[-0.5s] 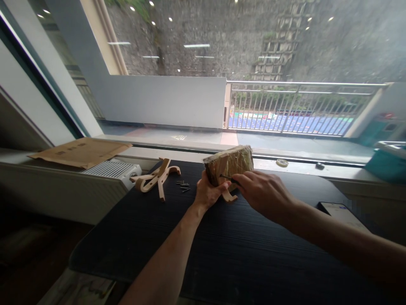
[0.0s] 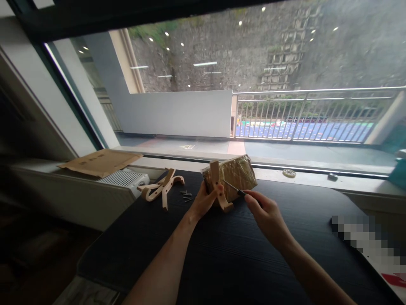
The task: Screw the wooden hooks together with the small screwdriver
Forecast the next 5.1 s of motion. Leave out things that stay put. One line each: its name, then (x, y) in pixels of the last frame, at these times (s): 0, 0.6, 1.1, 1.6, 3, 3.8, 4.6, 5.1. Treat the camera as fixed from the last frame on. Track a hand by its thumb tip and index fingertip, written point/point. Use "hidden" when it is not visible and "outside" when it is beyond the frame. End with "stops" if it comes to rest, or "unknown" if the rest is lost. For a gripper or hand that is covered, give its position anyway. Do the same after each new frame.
small black screwdriver: (240, 192) (246, 210) (239, 210) (238, 210) (239, 213) stops
left hand: (222, 187)/(215, 183) (215, 181)/(216, 181) (217, 182)/(216, 182) (217, 181)/(216, 181) (219, 184)/(216, 181) stops
right hand: (246, 195)/(241, 195) (242, 213)/(241, 207) (239, 218)/(236, 207) stops

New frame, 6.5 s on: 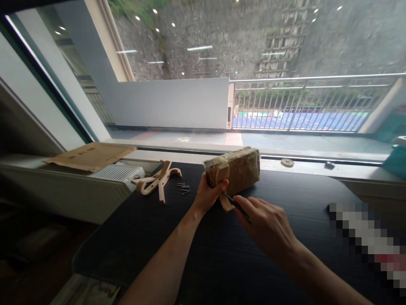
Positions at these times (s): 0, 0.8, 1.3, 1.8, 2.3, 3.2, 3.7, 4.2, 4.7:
small black screwdriver: (237, 206) (237, 206) (236, 200) (229, 197) (232, 196) (234, 193) (225, 191) (236, 191) (225, 189)
curved wooden hook: (223, 186) (224, 186) (222, 184) (220, 181) (219, 180) (219, 179) (215, 175) stops
right hand: (240, 207)/(235, 202) (238, 211)/(232, 196) (234, 203)/(229, 199) (238, 209)/(227, 198) (232, 196)/(226, 194) (235, 190)/(230, 191) (233, 198)/(226, 197) (232, 195)/(231, 189) (236, 197)/(229, 195)

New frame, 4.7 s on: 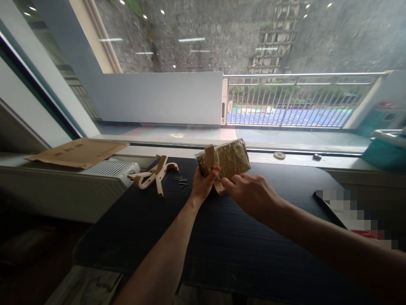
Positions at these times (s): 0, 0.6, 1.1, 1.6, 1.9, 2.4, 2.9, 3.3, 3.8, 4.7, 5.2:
small black screwdriver: (222, 180) (222, 182) (240, 196) (226, 195) (225, 199) (226, 197) (226, 197) (232, 191) (243, 192) (237, 190) (253, 177)
block wrapped in brown tape: (225, 161) (224, 161) (226, 165) (226, 163) (228, 165) (226, 165) (226, 165) (228, 165) (233, 167) (233, 169) (228, 163)
curved wooden hook: (213, 169) (213, 170) (213, 172) (213, 170) (215, 175) (213, 174) (214, 173) (211, 175) (215, 179) stops
left hand: (218, 168)/(211, 168) (218, 169)/(210, 167) (218, 170)/(207, 165) (205, 164)/(207, 161) (206, 159)/(204, 155) (207, 160)/(205, 162) (208, 160)/(205, 158) (204, 161)/(204, 162) (207, 161)/(209, 161) (211, 161)/(211, 158) (209, 160)/(207, 153)
right hand: (233, 187)/(226, 186) (235, 189)/(225, 186) (239, 187)/(234, 200) (223, 199)/(220, 193) (223, 202)/(222, 196) (224, 199)/(223, 195) (225, 198)/(224, 197) (231, 191)/(229, 190) (240, 177)/(237, 181) (241, 176)/(239, 177) (250, 173)/(244, 177)

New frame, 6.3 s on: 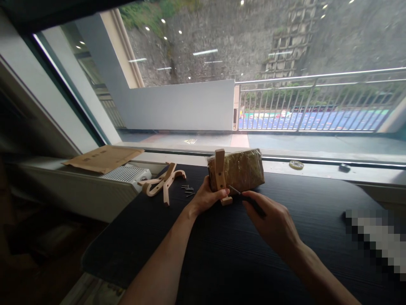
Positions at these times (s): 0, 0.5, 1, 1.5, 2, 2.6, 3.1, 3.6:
small black screwdriver: (248, 200) (243, 204) (239, 198) (237, 202) (237, 199) (242, 208) (238, 201) (244, 206)
curved wooden hook: (221, 177) (221, 178) (226, 182) (228, 184) stops
right hand: (246, 203)/(242, 194) (241, 207)/(236, 196) (246, 205)/(233, 197) (237, 202)/(234, 197) (247, 210)/(235, 198) (242, 214)/(235, 196) (236, 205)/(233, 197) (247, 213)/(237, 196)

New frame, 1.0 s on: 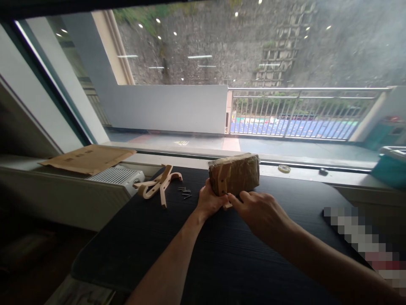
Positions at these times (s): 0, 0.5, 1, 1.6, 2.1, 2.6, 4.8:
small black screwdriver: (236, 198) (234, 203) (233, 200) (239, 208) (235, 202) (240, 206) (240, 196)
right hand: (243, 204)/(231, 198) (235, 203)/(230, 198) (244, 209)/(232, 199) (239, 213)/(232, 197) (233, 205)/(230, 198) (244, 212)/(234, 197) (242, 201)/(234, 193)

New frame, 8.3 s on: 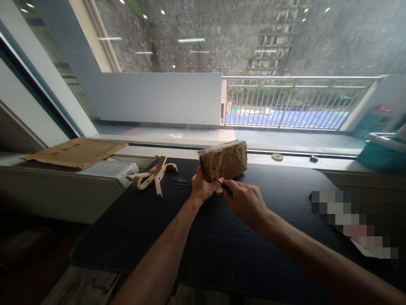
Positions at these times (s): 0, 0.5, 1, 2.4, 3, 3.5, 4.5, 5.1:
small black screwdriver: (225, 187) (264, 163) (270, 178) (268, 173) (256, 184) (269, 192) (295, 181) (281, 162)
block wrapped in brown tape: (224, 161) (219, 158) (246, 162) (245, 178) (230, 188) (229, 189) (229, 189) (228, 185)
curved wooden hook: (214, 171) (205, 159) (224, 170) (235, 181) (228, 199) (232, 200) (232, 200) (254, 179)
curved wooden hook: (158, 176) (158, 176) (158, 176) (158, 176) (158, 176) (158, 176) (228, 180) (235, 176)
left hand: (221, 180)/(208, 171) (217, 170)/(209, 167) (237, 175)/(229, 167) (219, 160)/(219, 160) (220, 206)/(222, 195) (163, 193)/(167, 189) (210, 173)/(210, 179) (203, 182)/(202, 190)
right hand: (226, 188)/(222, 181) (264, 166)/(257, 166) (263, 167)/(261, 174) (259, 181)/(252, 176) (248, 196)/(251, 195) (263, 195)/(258, 197) (285, 182)/(276, 184) (273, 164)/(266, 165)

